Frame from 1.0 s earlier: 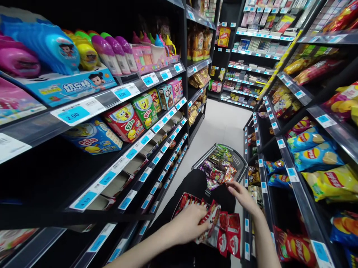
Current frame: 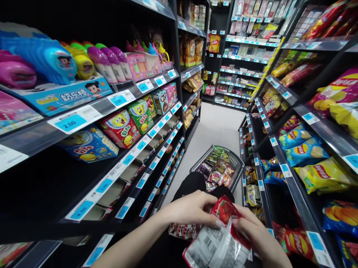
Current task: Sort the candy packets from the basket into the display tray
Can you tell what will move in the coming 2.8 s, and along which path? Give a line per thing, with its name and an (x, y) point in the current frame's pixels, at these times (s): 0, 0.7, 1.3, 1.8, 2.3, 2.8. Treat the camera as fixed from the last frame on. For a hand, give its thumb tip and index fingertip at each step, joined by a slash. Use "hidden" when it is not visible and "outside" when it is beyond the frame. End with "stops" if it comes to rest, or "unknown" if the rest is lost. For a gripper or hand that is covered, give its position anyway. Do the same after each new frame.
red strawberry QQ candy packet: (219, 240) (221, 219) (225, 222) (226, 229) (230, 211) (229, 218)
left hand: (221, 228)/(223, 217) (200, 215)/(202, 176) (213, 216)/(213, 211) (216, 214)/(211, 214) (211, 205)/(210, 214) (213, 204)/(210, 212)
right hand: (234, 218)/(225, 205) (241, 224)/(243, 203) (253, 234)/(249, 230) (256, 231)/(257, 227) (254, 227)/(255, 241) (254, 227)/(255, 241)

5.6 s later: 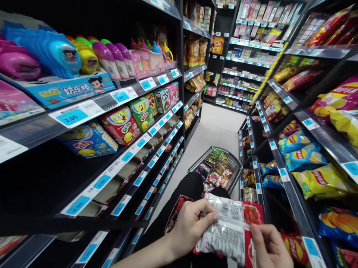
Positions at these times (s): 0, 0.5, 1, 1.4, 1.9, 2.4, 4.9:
red strawberry QQ candy packet: (229, 229) (241, 238) (229, 191) (225, 176) (216, 176) stops
red strawberry QQ candy packet: (213, 236) (213, 236) (213, 236) (213, 236) (213, 228) (213, 204) (232, 220)
left hand: (218, 214)/(215, 219) (210, 236)/(225, 218) (206, 208)/(203, 224) (207, 248)/(205, 241) (211, 241)/(217, 221) (212, 199)/(206, 196) (213, 202)/(209, 209)

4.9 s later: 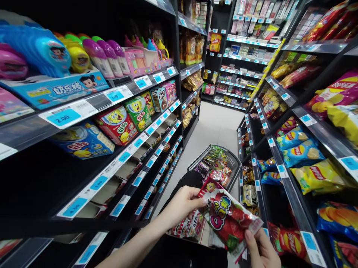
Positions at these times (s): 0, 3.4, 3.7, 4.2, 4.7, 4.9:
red strawberry QQ candy packet: (228, 218) (232, 211) (236, 180) (216, 176) stops
red strawberry QQ candy packet: (220, 225) (220, 225) (220, 225) (225, 231) (221, 218) (219, 202)
left hand: (210, 200)/(207, 208) (213, 197)/(211, 207) (227, 257)/(223, 219) (227, 241)/(230, 214) (226, 209)/(222, 209) (213, 192)/(211, 192)
right hand: (246, 230)/(244, 221) (251, 214)/(247, 219) (238, 177)/(237, 185) (230, 229)/(228, 224) (254, 233)/(247, 207) (233, 237)/(236, 207)

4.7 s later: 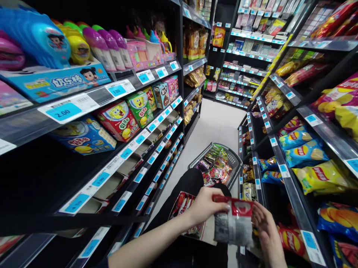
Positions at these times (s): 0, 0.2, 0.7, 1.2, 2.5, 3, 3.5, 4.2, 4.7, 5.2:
red strawberry QQ candy packet: (233, 221) (229, 205) (230, 223) (234, 233) (228, 222) (227, 220) (238, 225) (237, 226) (235, 233) (240, 229)
left hand: (230, 208)/(226, 208) (218, 191)/(215, 191) (213, 224)/(213, 185) (217, 220)/(215, 222) (210, 223)/(212, 178) (216, 207)/(215, 210) (223, 218)/(221, 189) (220, 226)/(220, 189) (218, 217)/(217, 221) (209, 226)/(220, 214)
right hand: (258, 233)/(250, 206) (237, 236)/(239, 206) (247, 237)/(257, 213) (254, 241)/(248, 242) (242, 228)/(236, 226) (247, 229)/(241, 230) (235, 229)/(229, 228) (252, 237)/(251, 216) unknown

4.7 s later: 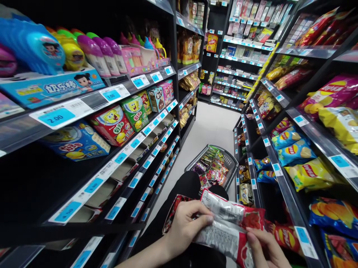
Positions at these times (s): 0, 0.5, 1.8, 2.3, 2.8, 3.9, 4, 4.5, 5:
red strawberry QQ candy packet: (229, 229) (234, 226) (229, 230) (233, 226) (235, 217) (210, 175) stops
red strawberry QQ candy packet: hidden hidden hidden hidden hidden (219, 212) (223, 215) (223, 242) (213, 205)
left hand: (214, 216)/(213, 221) (205, 226)/(216, 214) (206, 214)/(215, 230) (213, 217)/(210, 215) (198, 202)/(205, 210) (224, 240)/(223, 215) (219, 229)/(216, 202) (210, 267)/(222, 240) (215, 215)/(218, 203)

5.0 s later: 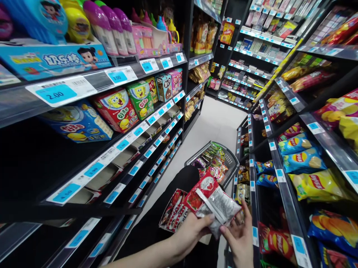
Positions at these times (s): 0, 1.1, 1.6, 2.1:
red strawberry QQ candy packet: (213, 205) (219, 229) (228, 224) (221, 224)
left hand: (216, 217)/(219, 204) (213, 220)/(210, 218) (198, 225)/(213, 208) (210, 211)/(208, 216)
right hand: (229, 228)/(246, 201) (243, 233)/(243, 234) unknown

